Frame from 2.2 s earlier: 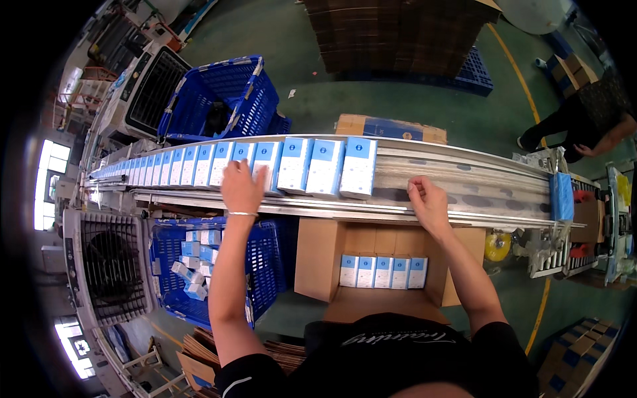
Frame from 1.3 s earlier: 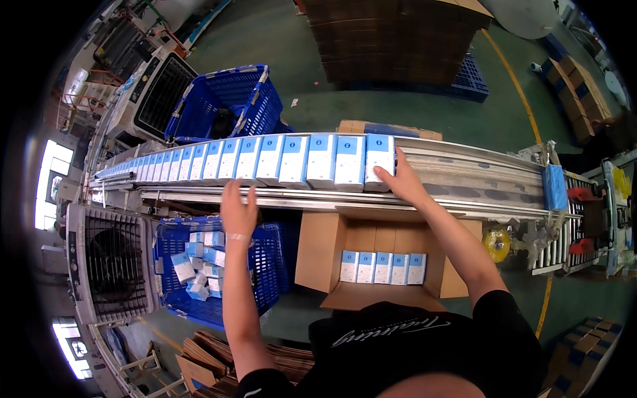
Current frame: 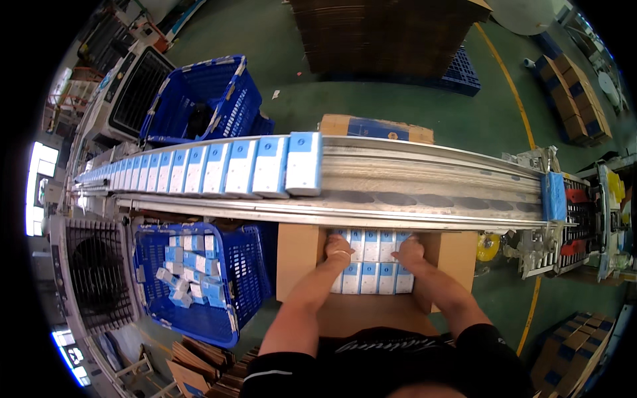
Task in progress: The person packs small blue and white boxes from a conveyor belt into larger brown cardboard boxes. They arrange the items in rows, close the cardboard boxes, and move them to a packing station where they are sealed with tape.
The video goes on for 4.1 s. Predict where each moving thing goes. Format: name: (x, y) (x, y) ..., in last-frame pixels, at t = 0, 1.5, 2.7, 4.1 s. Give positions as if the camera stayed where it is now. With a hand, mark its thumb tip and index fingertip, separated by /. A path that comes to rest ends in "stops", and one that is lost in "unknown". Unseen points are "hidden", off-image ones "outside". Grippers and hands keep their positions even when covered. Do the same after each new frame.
row of five blue and white boxes: (242, 166) (376, 280) (372, 284) (372, 284)
row of five blue and white boxes: hidden (214, 162) (369, 159) (376, 248)
left hand: (354, 248)/(334, 236) (346, 291)/(339, 282) (318, 179)/(287, 163) (244, 197)/(236, 194)
right hand: (393, 254)/(411, 239) (409, 300)/(422, 281) (421, 186)/(451, 161) (389, 192)/(391, 184)

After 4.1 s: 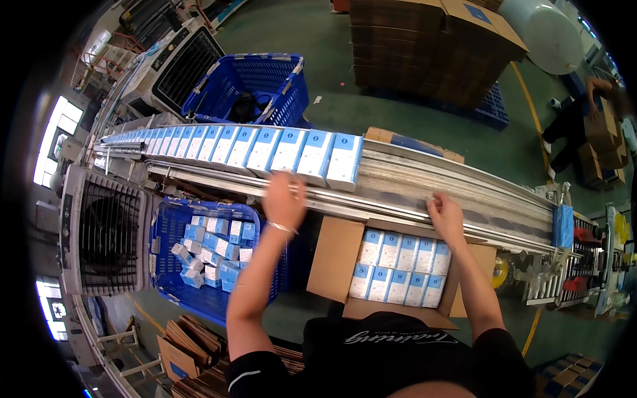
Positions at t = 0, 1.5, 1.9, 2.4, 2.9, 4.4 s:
row of five blue and white boxes: (289, 152) (369, 165) (433, 181) (400, 294) stops
left hand: (301, 187)/(294, 183) (327, 165)/(303, 154) (381, 190)/(358, 168) (361, 297)/(350, 286) (256, 157)/(241, 156) (319, 260)/(296, 252)
right hand: (430, 202)/(432, 195) (443, 195)/(453, 184) (468, 217)/(494, 196) (441, 311)/(451, 301) (439, 200)/(440, 196) (472, 281)/(485, 272)

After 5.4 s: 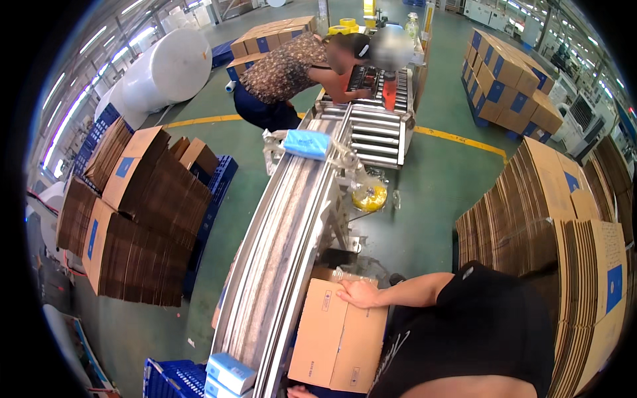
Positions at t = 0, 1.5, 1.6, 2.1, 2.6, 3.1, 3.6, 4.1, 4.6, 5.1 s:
brown cardboard box: (340, 333) (419, 184) stops
brown cardboard box: hidden hidden hidden (592, 274) (398, 234) (346, 266) (351, 313) (329, 367) (337, 334) (323, 329)
left hand: (291, 386)/(299, 384) (414, 259)/(404, 267) (442, 263)/(434, 277) (565, 275)/(575, 291) (388, 294)/(375, 297) (385, 300)/(383, 311) (341, 338)/(329, 333) outside (317, 379)/(310, 378) (245, 325)/(231, 338)
right hand: (338, 292)/(345, 285) (436, 198)/(435, 206) (425, 209)/(428, 212) (412, 220)/(410, 222) (394, 211)/(387, 207) (347, 211)/(348, 199) (376, 265)/(351, 255) (362, 330)/(349, 323) (366, 315)/(339, 309) (260, 240)/(266, 222)

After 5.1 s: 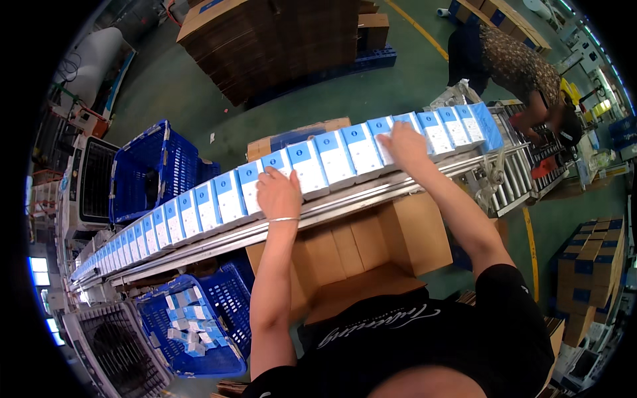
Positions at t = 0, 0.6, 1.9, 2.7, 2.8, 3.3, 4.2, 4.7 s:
row of five blue and white boxes: (334, 157) (341, 153) (352, 264) stops
row of five blue and white boxes: hidden hidden (271, 183) (302, 164) (288, 170) (302, 154) (348, 245) (338, 244)
left hand: (291, 182)/(267, 179) (313, 166)/(263, 161) (367, 246)/(357, 233) (270, 174)/(241, 171) (260, 184)/(235, 193) (271, 184)/(218, 186) (334, 239)/(327, 234) (345, 278)/(340, 276)
right hand: (383, 141)/(401, 136) (378, 148)/(406, 127) (367, 274)/(366, 268) (359, 145)/(380, 129) (324, 163)/(351, 138) (343, 157)/(378, 117) (368, 225)/(371, 212) (349, 253)/(344, 242)

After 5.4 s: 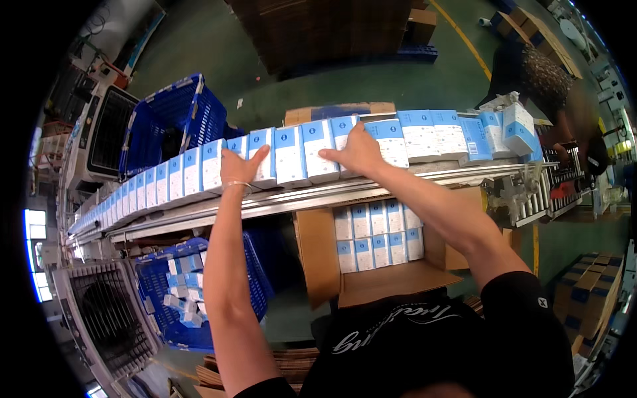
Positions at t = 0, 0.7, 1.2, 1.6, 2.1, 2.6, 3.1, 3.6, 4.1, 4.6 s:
row of five blue and white boxes: (290, 154) (385, 265) (386, 257) (386, 257) (386, 257) (386, 257) (386, 257) (386, 257) (386, 257) hidden
row of five blue and white boxes: hidden hidden hidden (294, 149) (291, 154) (395, 221) (382, 219) (383, 231) stops
row of five blue and white boxes: hidden hidden hidden hidden hidden hidden (219, 169) (256, 162) (240, 147) (387, 276)
small blue and white box: hidden (283, 158) (283, 158) (439, 115) (447, 120) stops
left hand: (268, 152)/(233, 158) (356, 280)/(353, 269) (210, 181)/(199, 185) (251, 156)/(233, 162) (267, 148)/(229, 153) (359, 253)/(290, 237) (366, 227)/(344, 224) (218, 178)/(198, 185) (194, 167)/(160, 174) (346, 285)/(338, 272)
right hand: (323, 159)/(358, 133) (416, 267)/(422, 241) (357, 209)/(343, 183) (427, 135)/(446, 101) (318, 147)/(354, 120) (440, 233)/(470, 187) (394, 229)/(400, 217) (282, 155)/(310, 132) (294, 141)/(324, 103) (430, 271)/(436, 247)

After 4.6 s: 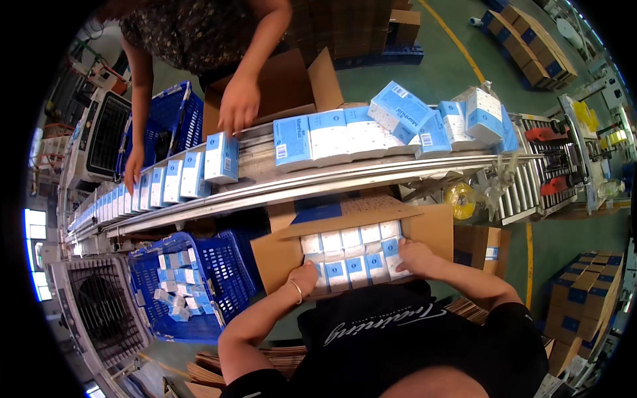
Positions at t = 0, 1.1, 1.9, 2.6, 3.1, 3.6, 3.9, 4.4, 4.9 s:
row of five blue and white boxes: (356, 271) (354, 258) stops
row of five blue and white boxes: hidden (176, 174) (266, 151) (351, 215) stops
small blue and white box: hidden hidden (265, 151) (351, 215) (349, 213) (337, 223) (154, 293) hidden hidden
small blue and white box: (399, 111) (399, 111) (399, 111) (399, 111) (399, 111) (399, 111) (389, 130) (375, 255) (353, 209)
left hand: (315, 277)/(308, 264) (202, 171)/(196, 167) (235, 157)/(212, 154) (321, 229)/(297, 221) (358, 231)/(344, 234) (328, 246)/(321, 255) (201, 301)/(194, 298) (366, 239)/(354, 211) (331, 249)/(336, 226)
right hand: (399, 268)/(406, 244) (245, 171)/(245, 150) (295, 145)/(329, 125) (388, 221)/(407, 197) (385, 221)/(400, 196) (417, 168)/(425, 150) (402, 150)/(413, 121) (383, 256)/(390, 236) (345, 216)/(368, 203)

